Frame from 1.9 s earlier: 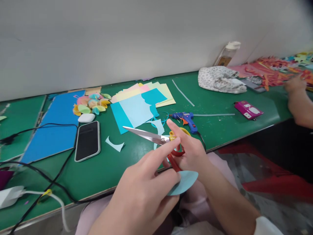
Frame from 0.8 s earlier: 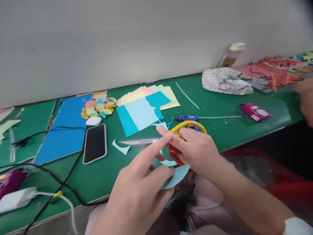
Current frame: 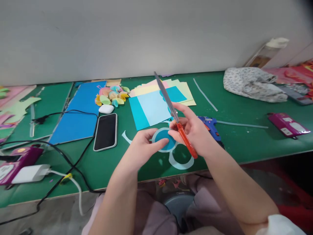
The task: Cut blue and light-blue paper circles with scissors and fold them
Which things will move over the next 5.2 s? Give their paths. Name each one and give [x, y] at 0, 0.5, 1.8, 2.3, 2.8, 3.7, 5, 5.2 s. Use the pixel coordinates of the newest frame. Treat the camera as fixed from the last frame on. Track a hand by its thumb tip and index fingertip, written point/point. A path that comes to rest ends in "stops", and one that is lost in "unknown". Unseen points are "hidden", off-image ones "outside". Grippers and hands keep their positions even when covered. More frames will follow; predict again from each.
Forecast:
scissors with red and yellow handles: [177, 121] [181, 119] [170, 139] [168, 139] [168, 139] [170, 139] stops
stacked blue and light-blue paper circles: [164, 140] [164, 133] [146, 132] [143, 132] [142, 132] [146, 134] stops
left hand: [170, 139]/[168, 140] [168, 129]/[165, 132] [146, 129]/[144, 135] [143, 129]/[139, 138] [144, 129]/[140, 138] [147, 130]/[143, 136] stops
right hand: [170, 132]/[169, 104] [171, 129]/[175, 106] [172, 183]/[156, 136] [176, 183]/[155, 137] [178, 180]/[155, 136] [179, 179]/[158, 139] [182, 174]/[164, 145] [182, 173]/[165, 144]

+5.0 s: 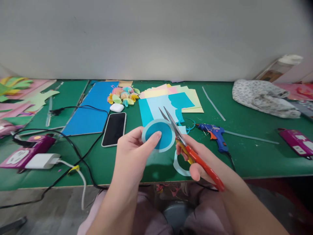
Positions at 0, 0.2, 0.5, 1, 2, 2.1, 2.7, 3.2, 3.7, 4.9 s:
scissors with red and yellow handles: [183, 142] [183, 142] [186, 143] [186, 144] [187, 147] [187, 147] [187, 148] [188, 148] [193, 152] [192, 151]
stacked blue and light-blue paper circles: [159, 136] [158, 136] [158, 137] [160, 137] [158, 141] [158, 142] [163, 145] [162, 145] [164, 149] [167, 149]
left hand: [161, 132]/[155, 138] [160, 133]/[155, 138] [160, 134]/[155, 138] [161, 134]/[157, 139] [161, 137]/[157, 142] [161, 138]/[157, 142] [166, 141]/[160, 147] [166, 142]/[161, 147] [169, 145]/[165, 148] [172, 146]/[167, 151]
right hand: [196, 177]/[174, 148] [195, 176]/[174, 147] [188, 170]/[172, 138] unknown

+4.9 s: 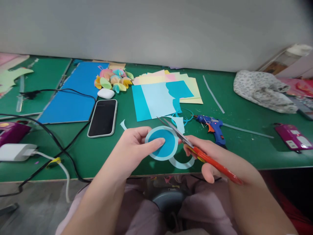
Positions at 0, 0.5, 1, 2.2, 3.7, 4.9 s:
scissors with red and yellow handles: [191, 146] [197, 148] [199, 148] [208, 149] [190, 124] [178, 142]
stacked blue and light-blue paper circles: [161, 143] [163, 146] [164, 148] [167, 153] [161, 132] [152, 134]
left hand: [167, 139]/[162, 144] [169, 142]/[163, 147] [171, 144]/[164, 150] [174, 149]/[171, 152] [165, 128]/[161, 133] [154, 129]/[148, 135]
right hand: [191, 173]/[189, 154] [197, 178]/[185, 155] [203, 177]/[187, 154] [205, 159]/[199, 158] [174, 135]/[177, 124] [175, 167]/[170, 149]

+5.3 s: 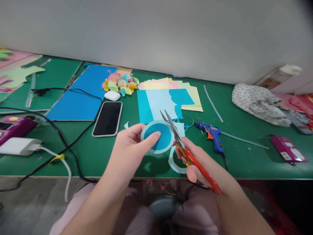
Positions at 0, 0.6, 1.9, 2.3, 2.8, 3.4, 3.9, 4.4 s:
scissors with red and yellow handles: [182, 146] [183, 146] [186, 148] [188, 150] [193, 152] [198, 154] [201, 154] [203, 151]
stacked blue and light-blue paper circles: [157, 136] [156, 138] [157, 141] [157, 142] [157, 145] [159, 148] [160, 151] [162, 151]
left hand: [160, 132]/[154, 138] [160, 133]/[152, 141] [162, 137]/[152, 144] [163, 139]/[153, 145] [164, 140]/[156, 146] [166, 148]/[158, 150] [168, 145]/[159, 152] [169, 147]/[161, 152]
right hand: [182, 169]/[173, 149] [182, 165]/[174, 148] [180, 160]/[177, 154] [181, 150]/[179, 155] [189, 174]/[186, 160] [201, 181]/[190, 162] [207, 175]/[193, 163] [200, 164]/[194, 154]

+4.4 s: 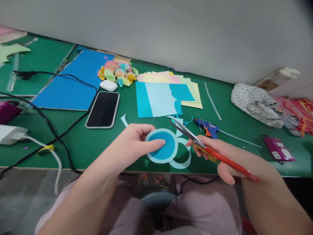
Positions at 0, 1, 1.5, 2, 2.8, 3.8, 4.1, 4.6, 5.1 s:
scissors with red and yellow handles: [202, 147] [226, 122] [293, 140] outside [280, 142] [263, 122] [254, 127] [252, 123] [250, 126]
stacked blue and light-blue paper circles: [161, 146] [198, 132] [246, 152] [283, 162] [245, 145] [233, 127] [233, 138] [224, 129] [222, 131]
left hand: [169, 141]/[160, 147] outside unknown
right hand: [199, 160]/[193, 150] [207, 130]/[208, 115] [263, 152]/[262, 132] [302, 160]/[302, 142] [257, 144]/[257, 130] [247, 125]/[245, 114] [240, 134]/[239, 122] [233, 131]/[235, 118] [232, 131]/[234, 119]

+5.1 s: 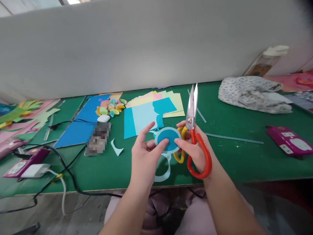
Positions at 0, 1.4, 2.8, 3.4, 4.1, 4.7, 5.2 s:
scissors with red and yellow handles: [191, 131] [193, 131] hidden [233, 234] [242, 157] [247, 164] [247, 164]
stacked blue and light-blue paper circles: [168, 140] [169, 141] [141, 152] [129, 150] [125, 159] [142, 148] [153, 147]
light-blue paper ring offcut: [161, 167] [161, 167] [161, 167] [161, 167] [161, 167] [170, 165] [193, 163]
curved light-blue paper scrap: [117, 149] [117, 149] [117, 149] [117, 149] [117, 149] [153, 166] hidden
jagged light-blue paper scrap: [159, 140] [159, 140] [159, 140] [159, 140] [159, 140] [159, 140] [175, 151]
left hand: [169, 138]/[152, 123] [170, 138]/[154, 125] [142, 148]/[130, 137] [128, 149]/[117, 141] [125, 157]/[125, 153] [141, 147]/[142, 140] [154, 146]/[153, 141]

